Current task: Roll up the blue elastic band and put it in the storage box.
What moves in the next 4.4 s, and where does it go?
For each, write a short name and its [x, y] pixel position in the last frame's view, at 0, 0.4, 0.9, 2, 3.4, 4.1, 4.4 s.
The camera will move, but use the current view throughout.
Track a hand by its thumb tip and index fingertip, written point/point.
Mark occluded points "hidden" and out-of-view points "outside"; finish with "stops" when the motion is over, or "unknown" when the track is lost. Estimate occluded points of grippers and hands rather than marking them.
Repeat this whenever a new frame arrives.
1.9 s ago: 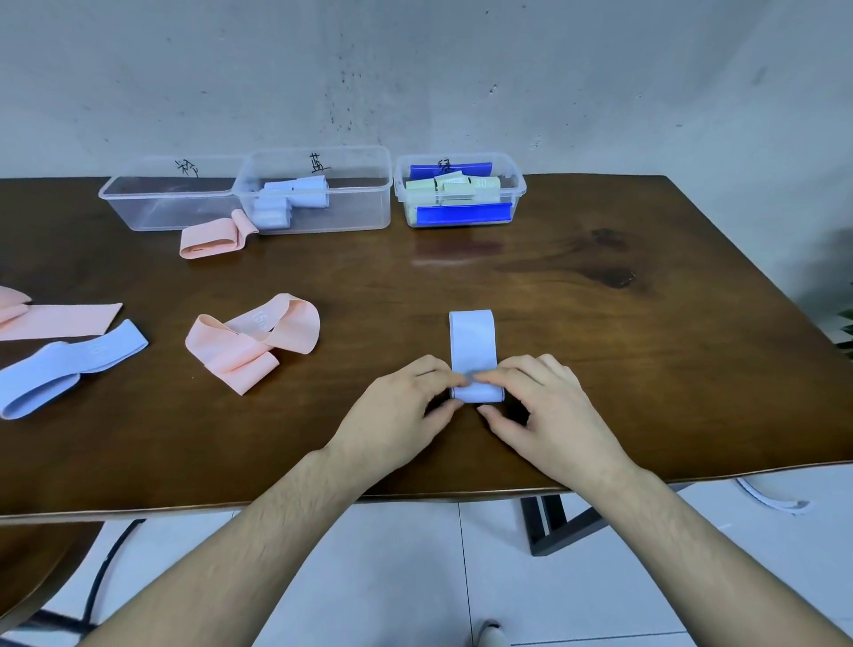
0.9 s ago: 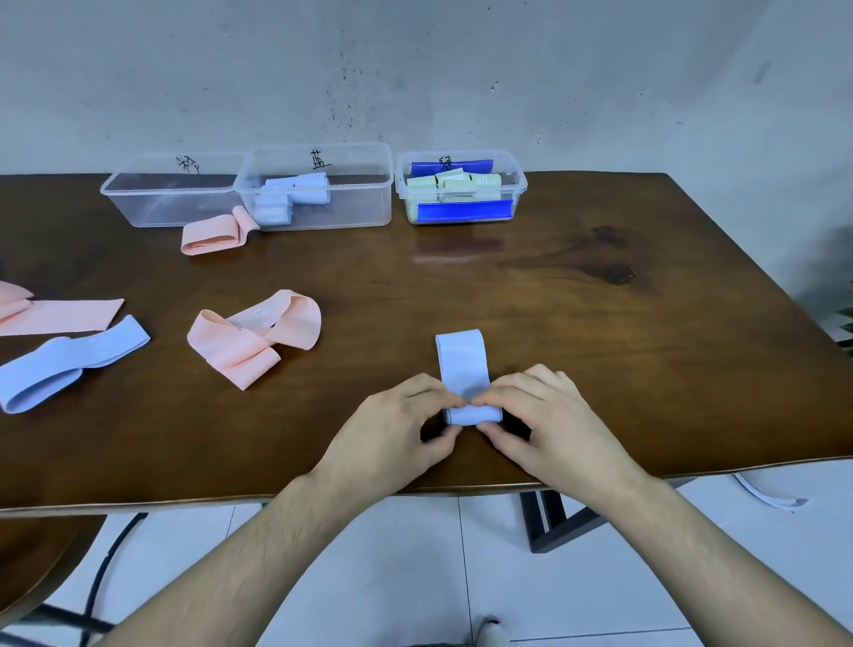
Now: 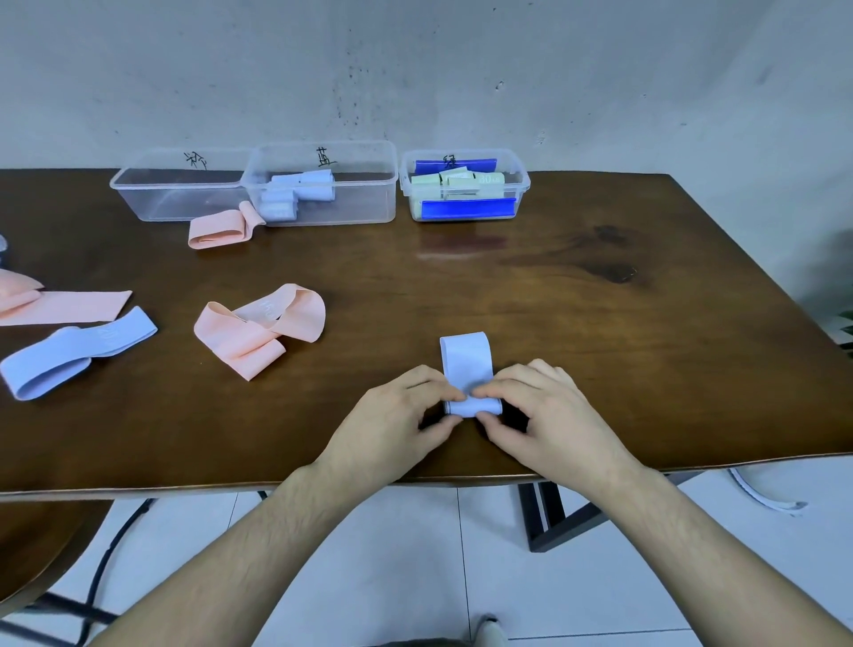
blue elastic band: [471, 378] [470, 373] [468, 369] [466, 358] [473, 388] [470, 375] [468, 368]
left hand: [455, 418]/[459, 401] [456, 406]/[461, 387] [452, 396]/[459, 376] [451, 381]/[455, 359] [461, 398]/[462, 381] [459, 383]/[462, 362] [461, 376]/[462, 349]
right hand: [484, 413]/[471, 398] [479, 407]/[471, 390] [480, 403]/[473, 382] [478, 383]/[469, 362] [485, 407]/[476, 377] [476, 387]/[468, 363] [470, 378]/[463, 354]

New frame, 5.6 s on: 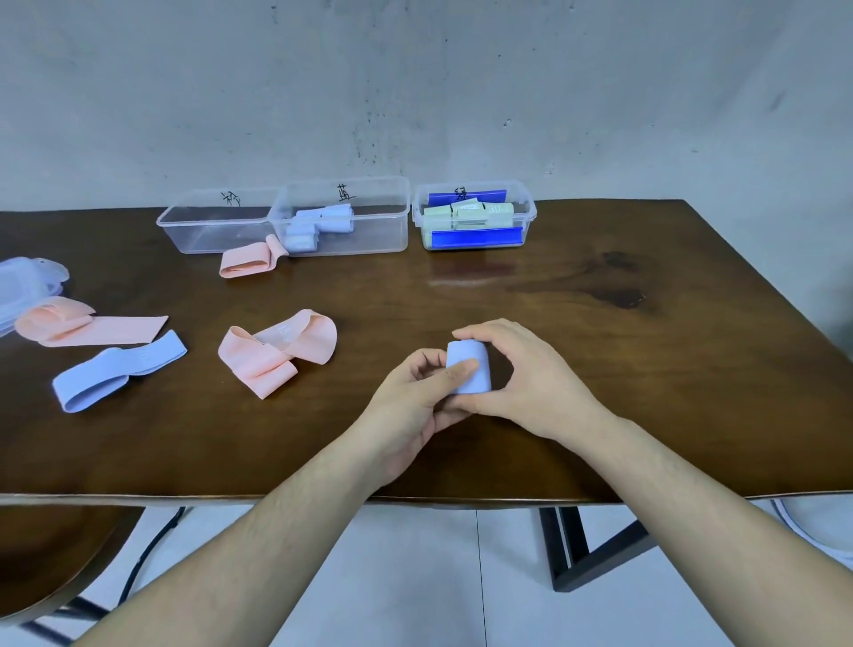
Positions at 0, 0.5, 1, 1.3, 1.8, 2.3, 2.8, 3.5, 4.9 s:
blue elastic band: [469, 367] [487, 341] [493, 304] [464, 270] [353, 216] [321, 188] [330, 230] stops
left hand: [470, 362]/[464, 364] [479, 325]/[481, 337] [484, 288]/[484, 304] [464, 268]/[463, 280] [348, 227]/[341, 231] [310, 181]/[312, 181] [303, 206]/[322, 208] [309, 217]/[327, 212] [319, 225]/[325, 217]
right hand: [448, 400]/[451, 336] [468, 369]/[469, 314] [468, 327]/[474, 291] [435, 297]/[448, 266] [355, 238]/[345, 210] [325, 195]/[334, 178] [341, 231]/[344, 215] [345, 232]/[340, 220] [333, 237]/[348, 226]

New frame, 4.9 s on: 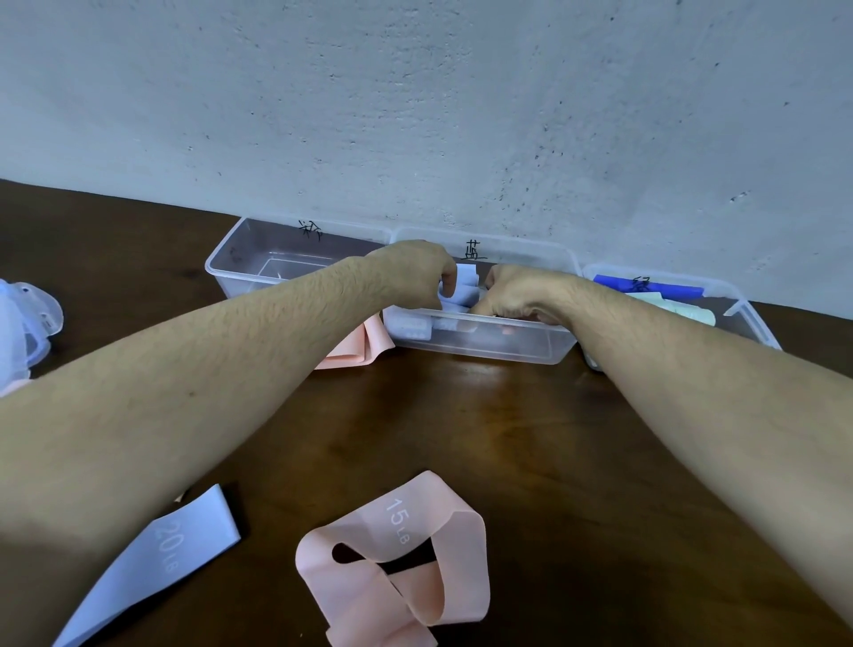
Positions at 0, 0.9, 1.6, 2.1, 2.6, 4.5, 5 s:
left hand: [439, 301]/[447, 288] [439, 282]/[451, 284] [434, 277]/[452, 283] [446, 298]/[451, 292] [439, 297]/[448, 290] [448, 317]/[441, 300] [447, 325]/[446, 300]
right hand: [465, 332]/[478, 307] [462, 330]/[460, 308] [467, 323]/[458, 311] [468, 315]/[467, 303] [469, 314]/[476, 302] [474, 330]/[474, 306] [459, 339]/[468, 302]

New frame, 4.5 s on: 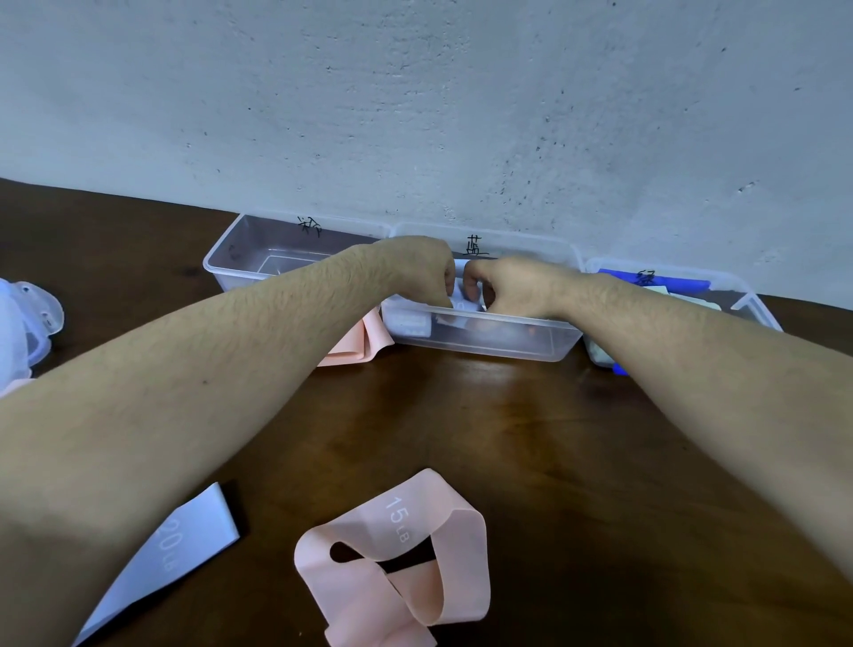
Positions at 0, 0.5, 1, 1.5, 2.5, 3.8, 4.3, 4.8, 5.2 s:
blue elastic band: [457, 310] [455, 313] [457, 322] stops
blue elastic band: [161, 555] [161, 555] [161, 555] [161, 555] [161, 555] outside outside outside outside
left hand: [448, 313]/[441, 296] [447, 321]/[446, 296] [445, 327]/[447, 299] [453, 272]/[443, 278] [379, 512]/[380, 504] [409, 612]/[422, 547] outside outside [707, 559]/[683, 551]
right hand: [475, 326]/[474, 301] [459, 334]/[468, 297] [478, 334]/[484, 303] [493, 290]/[509, 285] [479, 570]/[468, 566] [459, 558]/[419, 598] outside outside [720, 616]/[710, 632]

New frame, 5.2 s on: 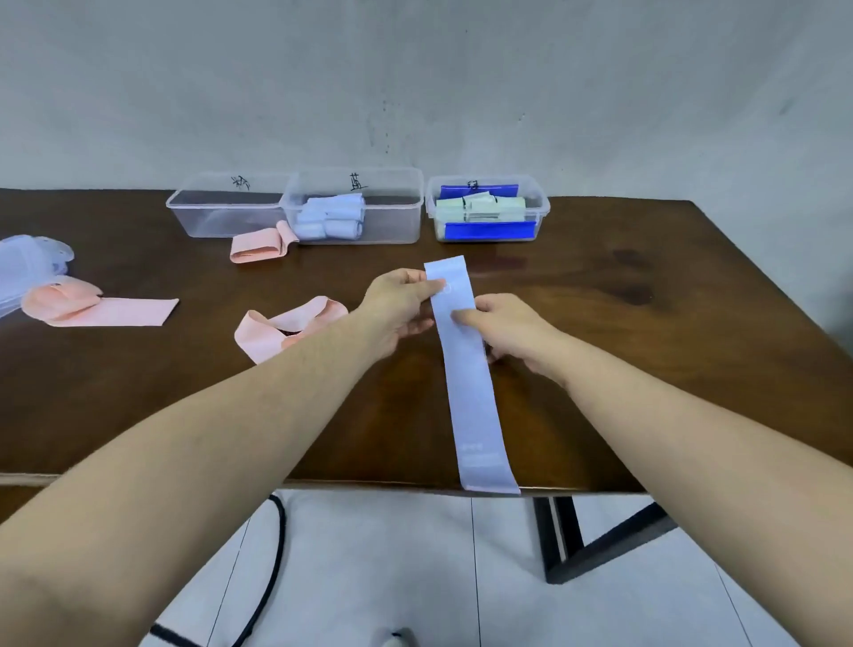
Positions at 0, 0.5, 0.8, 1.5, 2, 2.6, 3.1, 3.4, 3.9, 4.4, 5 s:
blue elastic band: [471, 380] [452, 338] [450, 335] [450, 335] [469, 357] stops
left hand: [443, 280]/[437, 284] [434, 257]/[424, 245] [440, 287]/[447, 284] [439, 413]/[449, 406] [475, 440]/[482, 429] [482, 444]/[484, 436] [475, 435]/[482, 432] [487, 452]/[481, 435] [485, 438]/[483, 432] [478, 432]/[480, 427] [479, 441]/[479, 420]
right hand: [451, 306]/[459, 327] [453, 278]/[464, 272] [469, 303]/[459, 301] [465, 423]/[460, 393] [506, 435]/[508, 432] [495, 443]/[493, 440] [497, 431]/[492, 431] [497, 437]/[489, 437] [492, 442]/[482, 430] [494, 428]/[485, 424] [492, 430]/[482, 415]

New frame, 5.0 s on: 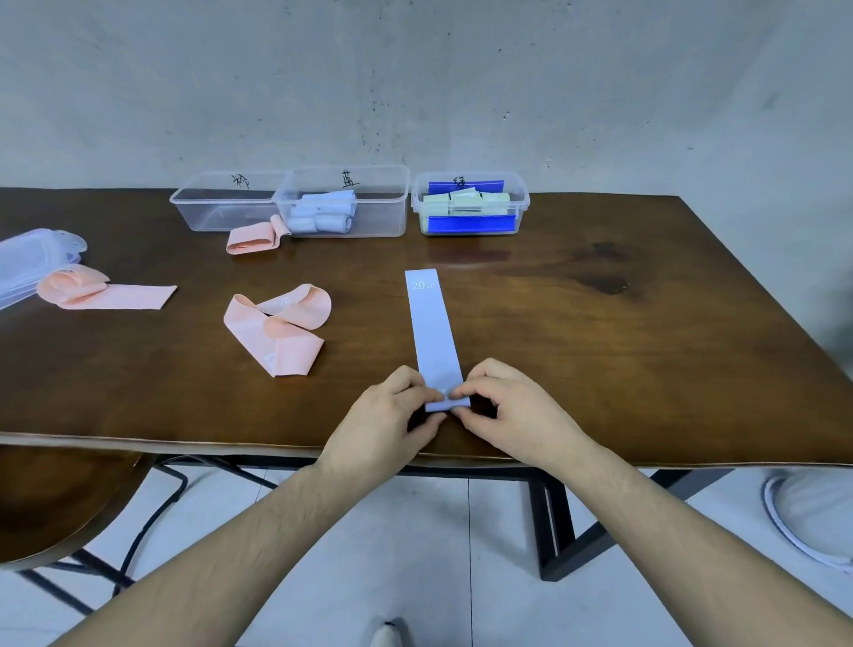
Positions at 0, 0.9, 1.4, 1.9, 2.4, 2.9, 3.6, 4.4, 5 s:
left hand: [441, 416]/[443, 396] [435, 394]/[442, 386] [433, 391]/[438, 386] [431, 392]/[434, 381] [432, 399]/[439, 388] [431, 403]/[436, 392] [428, 394]/[436, 382] [431, 389]/[436, 376] [431, 383]/[437, 370]
right hand: [454, 406]/[447, 393] [457, 393]/[447, 388] [455, 391]/[447, 385] [454, 395]/[444, 377] [456, 398]/[445, 387] [457, 396]/[447, 388] [454, 393]/[445, 380] [453, 385]/[443, 370] [455, 379]/[443, 363]

